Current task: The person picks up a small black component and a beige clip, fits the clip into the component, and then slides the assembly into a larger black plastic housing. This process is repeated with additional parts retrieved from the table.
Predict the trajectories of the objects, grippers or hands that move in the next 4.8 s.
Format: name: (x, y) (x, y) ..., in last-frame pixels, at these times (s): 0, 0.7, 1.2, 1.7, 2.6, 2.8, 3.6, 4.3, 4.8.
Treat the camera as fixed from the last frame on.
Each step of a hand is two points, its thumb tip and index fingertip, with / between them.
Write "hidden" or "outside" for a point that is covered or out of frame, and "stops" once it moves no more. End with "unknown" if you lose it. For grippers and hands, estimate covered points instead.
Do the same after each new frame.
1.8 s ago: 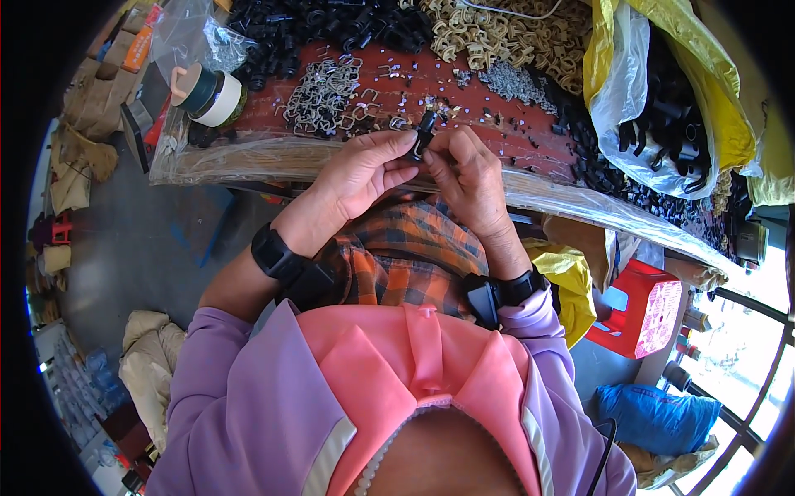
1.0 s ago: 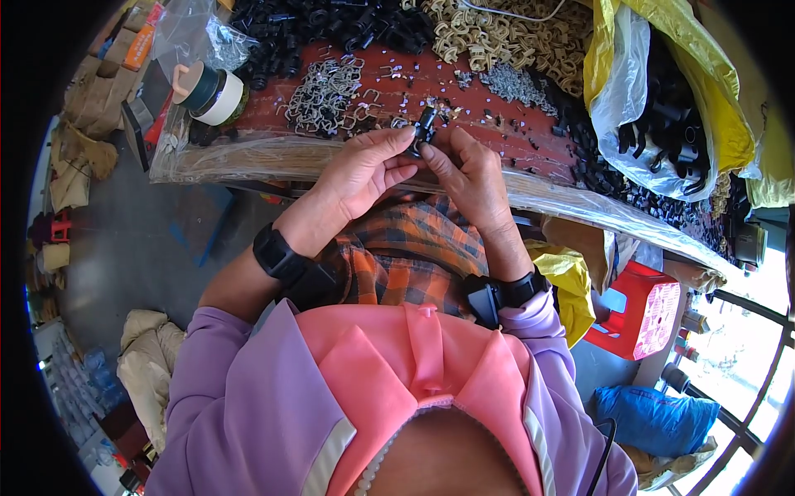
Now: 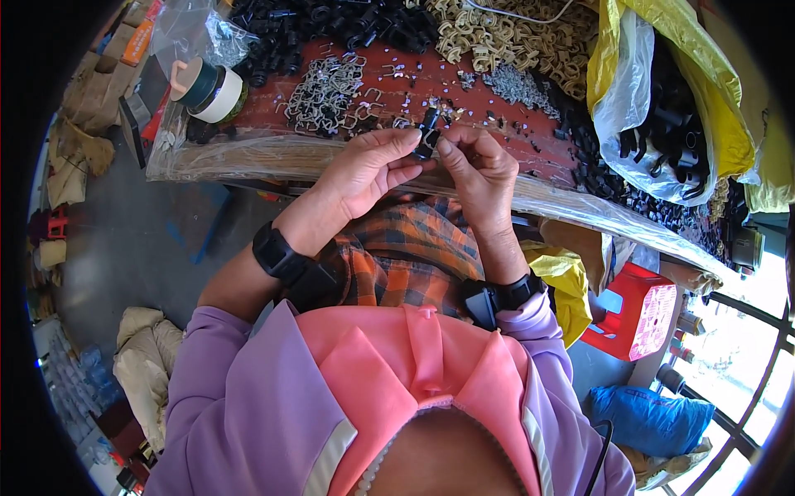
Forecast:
beige plastic clip: hidden hidden hidden hidden hidden hidden (440, 124) (425, 127) (420, 134)
right hand: (442, 146)/(446, 141) (446, 140)/(449, 140) (438, 148)/(445, 147) (438, 155)/(445, 152) (486, 75)/(486, 64) (486, 70)/(489, 60) (448, 114)/(446, 130) (438, 113)/(435, 125) (426, 120)/(429, 127)

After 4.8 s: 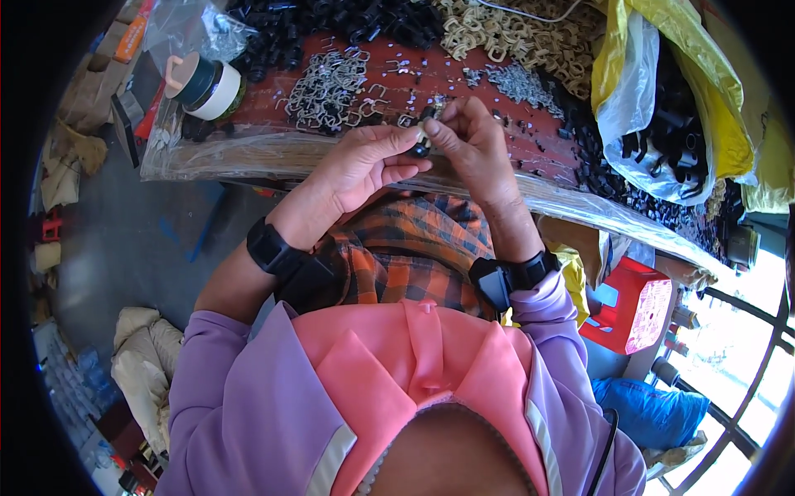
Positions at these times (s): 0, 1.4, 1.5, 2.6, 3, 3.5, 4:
small black plastic component: (422, 131) (457, 156) (461, 160) (440, 133) (440, 127) (479, 179) (459, 199)
beige plastic clip: (422, 133) (456, 162) (457, 166) (435, 144) (436, 138) (471, 189) hidden
large black plastic housing: hidden hidden hidden hidden (625, 135) (521, 203) (497, 214)
left hand: (406, 130)/(416, 133) (436, 150)/(446, 151) (441, 153)/(451, 154) (429, 134)/(435, 139) (430, 129)/(434, 128) (465, 167)/(469, 163) (462, 193)/(463, 188)
right hand: (428, 119)/(430, 126) (500, 164)/(499, 155) (493, 168)/(492, 159) (623, 120)/(630, 115) (612, 132)/(629, 126) (528, 231)/(540, 195) (501, 245)/(511, 203)

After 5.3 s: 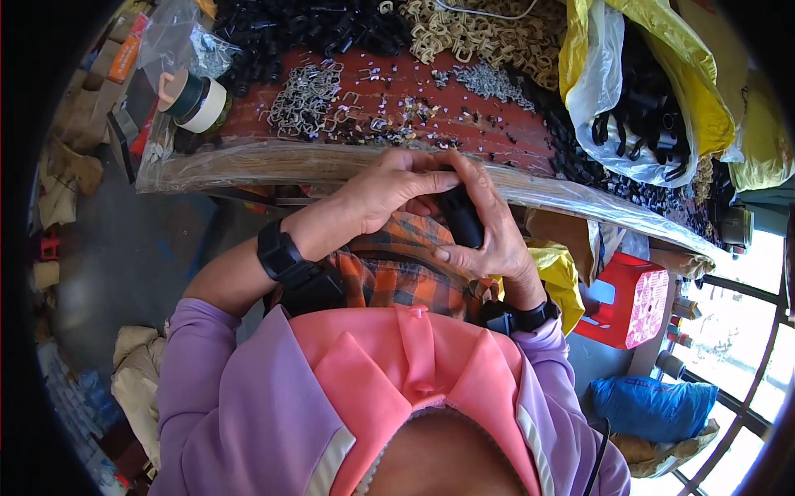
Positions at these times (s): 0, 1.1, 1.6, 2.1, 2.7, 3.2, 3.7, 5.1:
small black plastic component: hidden hidden (355, 41) (369, 93) (394, 82) (385, 76) (388, 82) (376, 84)
left hand: (455, 175)/(460, 172) (363, 40)/(375, 24) (355, 48)/(361, 38) (369, 105)/(387, 98) (416, 93)/(416, 87) (405, 88)/(408, 86) (411, 91)/(414, 88) (400, 88)/(399, 89)
right hand: (436, 259)/(453, 154) (561, 238)/(569, 224) (465, 101)/(464, 97) (446, 85)/(447, 79) (420, 90)/(420, 85) (431, 87)/(433, 85) (422, 91)/(415, 92) (417, 117)/(422, 114)

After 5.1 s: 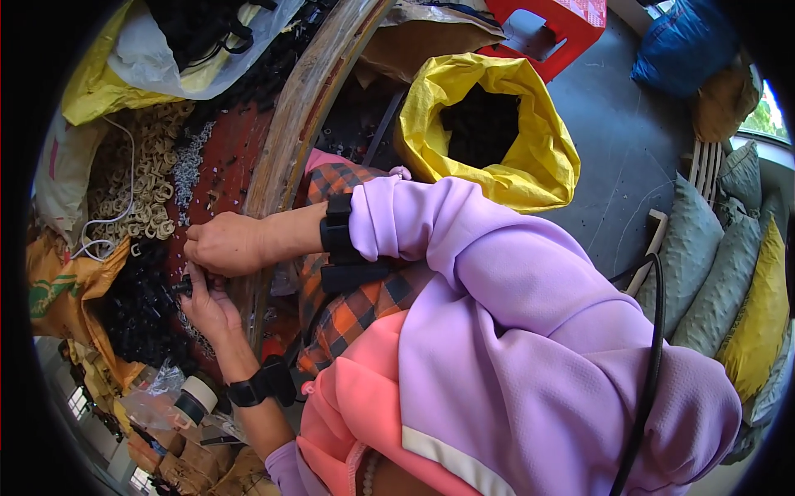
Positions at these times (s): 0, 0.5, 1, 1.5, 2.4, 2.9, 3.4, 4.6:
small black plastic component: (185, 286) (183, 288) (193, 278) (202, 266) (229, 279) (245, 280) (248, 278) (215, 329)
left hand: (188, 267)/(193, 259) (190, 265)/(190, 260) (199, 260)/(200, 254) (196, 278)/(204, 261) (218, 287)/(225, 262) (235, 284)/(242, 262) (238, 284)/(247, 264) (217, 343)/(216, 330)
right hand: (204, 266)/(205, 255) (199, 261)/(202, 256) (202, 244)/(209, 242) (218, 263)/(211, 259) (239, 275)/(230, 275) (244, 272)/(241, 270) (248, 268)/(244, 267) (218, 280)/(211, 275)

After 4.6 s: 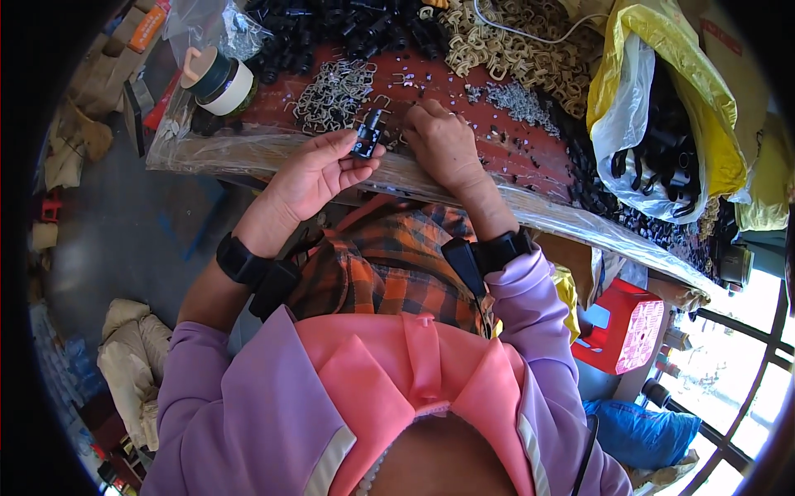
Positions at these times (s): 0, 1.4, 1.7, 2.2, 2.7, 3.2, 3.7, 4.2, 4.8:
small black plastic component: (368, 134) (406, 142) (417, 148) (417, 152) (420, 155) (420, 157) (429, 88) (463, 63) (461, 68)
metal wire clip: hidden (428, 143) (424, 152) (418, 168) hidden hidden hidden hidden hidden
left hand: (347, 134)/(365, 134) (383, 144)/(400, 138) (392, 148)/(408, 143) (396, 149)/(411, 152) (400, 151)/(416, 157) (402, 153)/(417, 159) (422, 96)/(429, 97) (462, 76)/(457, 61) (460, 80)/(458, 70)
right hand: (410, 130)/(415, 121) (433, 148)/(435, 147) (427, 156)/(434, 156) (426, 162)/(437, 160) (430, 170)/(438, 167) (426, 171)/(436, 168) (444, 161)/(458, 165) (456, 155)/(467, 158) (452, 160)/(465, 162)

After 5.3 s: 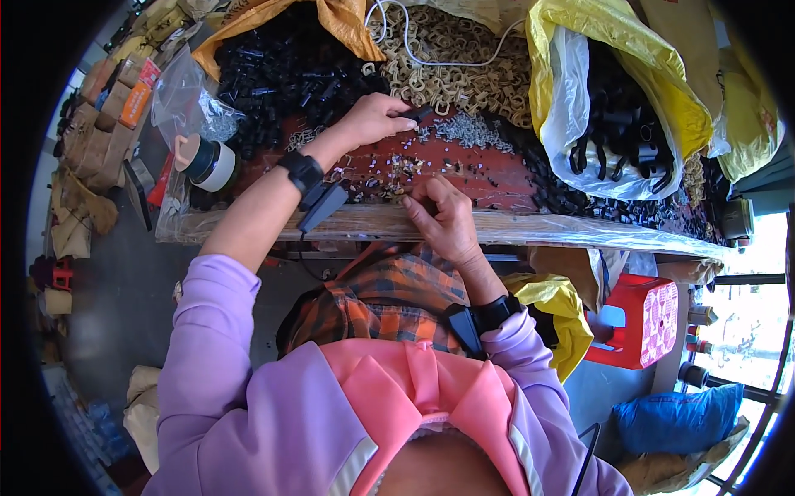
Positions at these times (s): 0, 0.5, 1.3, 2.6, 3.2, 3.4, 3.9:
small black plastic component: (416, 115) (415, 160) (434, 181) (422, 182) (431, 193) (438, 178) (435, 180)
left hand: (409, 125)/(409, 120) (404, 163)/(417, 159) (423, 198)/(434, 174) (410, 167)/(423, 178) (423, 176)/(430, 189) (430, 172)/(436, 181) (429, 178)/(436, 184)
right hand: (410, 201)/(423, 201) (433, 172)/(428, 179) (442, 167)/(441, 166) (440, 171)/(446, 165) (440, 185)/(447, 178) (460, 186)/(468, 179) (533, 190)/(541, 188)

